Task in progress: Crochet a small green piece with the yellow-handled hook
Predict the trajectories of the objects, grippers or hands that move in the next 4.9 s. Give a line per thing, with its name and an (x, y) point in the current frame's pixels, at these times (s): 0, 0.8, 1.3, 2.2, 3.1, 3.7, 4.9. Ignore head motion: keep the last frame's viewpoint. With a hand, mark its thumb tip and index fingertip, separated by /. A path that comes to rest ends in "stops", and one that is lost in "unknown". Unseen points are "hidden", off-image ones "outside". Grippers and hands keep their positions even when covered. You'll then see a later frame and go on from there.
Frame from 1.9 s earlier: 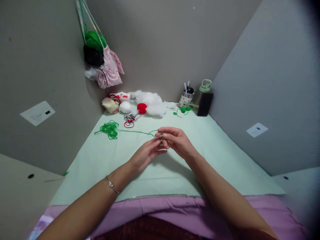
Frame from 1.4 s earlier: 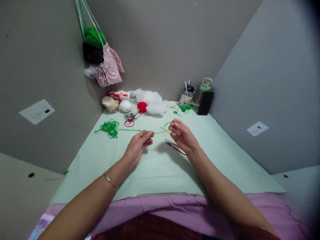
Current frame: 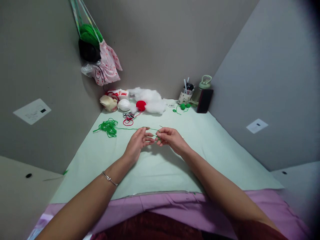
yellow-handled crochet hook: (170, 131) (170, 131) (170, 131) (170, 131) (170, 131) (170, 131) (175, 125)
left hand: (149, 127)/(150, 130) (159, 139)/(156, 140) (160, 139)/(156, 141) (160, 138)/(157, 138) (159, 137)/(156, 136) (158, 136)/(155, 138) (155, 133)/(154, 136)
right hand: (157, 134)/(158, 135) (157, 133)/(159, 133) (156, 134)/(158, 134) (161, 131)/(162, 130) (161, 130)/(163, 130) (174, 122)/(174, 124) (167, 129)/(169, 128)

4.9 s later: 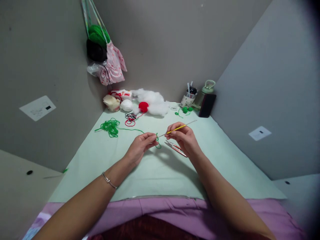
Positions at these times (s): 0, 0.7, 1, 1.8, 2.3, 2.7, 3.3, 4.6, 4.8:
yellow-handled crochet hook: (179, 128) (175, 132) (164, 152) (160, 151) (174, 132) (176, 129) (174, 133) (184, 161) (184, 160)
green yarn crochet piece: (158, 140) (156, 139) (154, 137) (153, 136) (156, 136) (157, 137) (161, 138) (161, 158) (161, 159)
left hand: (158, 135)/(156, 138) (156, 134)/(153, 136) (154, 133)/(151, 135) (154, 133)/(151, 135) (156, 133)/(154, 137) (158, 132)/(155, 137) (161, 136)/(159, 139) (163, 158)/(162, 145) (163, 160)/(156, 137)
right hand: (170, 132)/(173, 132) (166, 134)/(163, 134) (160, 145)/(152, 142) (159, 142)/(153, 139) (166, 132)/(160, 133) (171, 127)/(165, 130) (163, 134)/(160, 134) (166, 159)/(162, 156) (167, 158)/(163, 156)

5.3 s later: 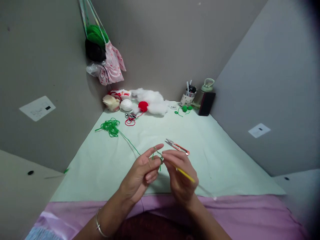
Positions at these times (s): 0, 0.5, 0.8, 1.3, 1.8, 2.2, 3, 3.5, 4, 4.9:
yellow-handled crochet hook: (186, 175) (189, 158) (190, 153) (192, 159) (189, 167) (192, 157) (190, 152) (195, 167) (172, 185) (191, 182)
right hand: (168, 162)/(163, 157) (172, 156)/(167, 155) (177, 155)/(171, 157) (174, 156)/(168, 156) (167, 164)/(161, 159) (174, 156)/(169, 156) (177, 154)/(170, 157) (174, 162)/(167, 159) (165, 166)/(158, 160) (169, 166)/(161, 163)

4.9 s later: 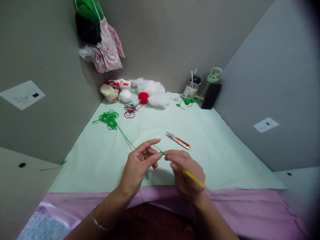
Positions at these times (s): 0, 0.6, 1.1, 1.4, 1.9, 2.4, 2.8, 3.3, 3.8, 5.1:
yellow-handled crochet hook: (194, 179) (193, 156) (199, 150) (188, 153) (183, 149) (182, 150) (180, 149) (182, 154) (183, 157) (193, 168)
left hand: (162, 152)/(160, 141) (166, 156)/(165, 144) (163, 153)/(163, 145) (168, 158)/(165, 143) (163, 157)/(163, 144) (165, 157)/(163, 142) (164, 160)/(166, 144) (163, 153)/(160, 140) (159, 150)/(159, 140) (158, 149)/(160, 140)
right hand: (171, 161)/(162, 158) (173, 152)/(167, 151) (182, 149)/(176, 150) (170, 152)/(164, 150) (165, 150)/(166, 149) (164, 151)/(169, 152) (167, 148)/(170, 148) (163, 151)/(167, 150) (164, 152)/(163, 150) (169, 156)/(161, 152)

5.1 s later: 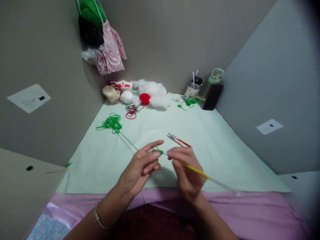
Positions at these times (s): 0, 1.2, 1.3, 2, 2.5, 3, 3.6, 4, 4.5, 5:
yellow-handled crochet hook: (198, 171) (194, 149) (198, 152) (195, 161) (196, 159) (180, 189) (194, 172) (199, 157) (200, 167) (196, 162)
green yarn crochet piece: (161, 153) (164, 157) (163, 158) (167, 157) (166, 158) (164, 155) (164, 158) (163, 158) (163, 159) (166, 159)
left hand: (162, 152)/(163, 143) (163, 154)/(165, 143) (163, 154)/(164, 143) (168, 157)/(166, 143) (166, 156)/(165, 143) (165, 156)/(163, 141) (167, 156)/(165, 145) (164, 155)/(165, 145) (164, 155)/(165, 144) (167, 158)/(167, 147)
right hand: (172, 159)/(165, 155) (181, 150)/(173, 154) (180, 153)/(172, 157) (173, 156)/(167, 155) (177, 154)/(173, 154) (169, 164)/(161, 161) (169, 161)/(162, 158) (179, 155)/(174, 156) (175, 161)/(167, 160) (176, 157)/(170, 158)

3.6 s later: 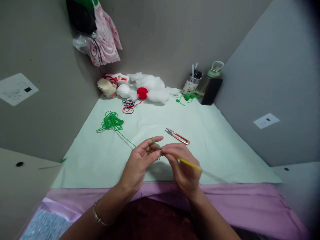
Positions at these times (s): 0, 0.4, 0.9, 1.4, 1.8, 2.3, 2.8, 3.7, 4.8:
yellow-handled crochet hook: (191, 165) (196, 150) (197, 161) (194, 156) (196, 161) (193, 146) (198, 158) (175, 179) (183, 146)
right hand: (166, 155)/(159, 152) (177, 149)/(171, 150) (172, 155)/(164, 154) (173, 151)/(167, 152) (173, 152)/(168, 149) (179, 148)/(171, 151) (175, 152)/(168, 150) (165, 157)/(159, 151) (165, 148)/(168, 146)

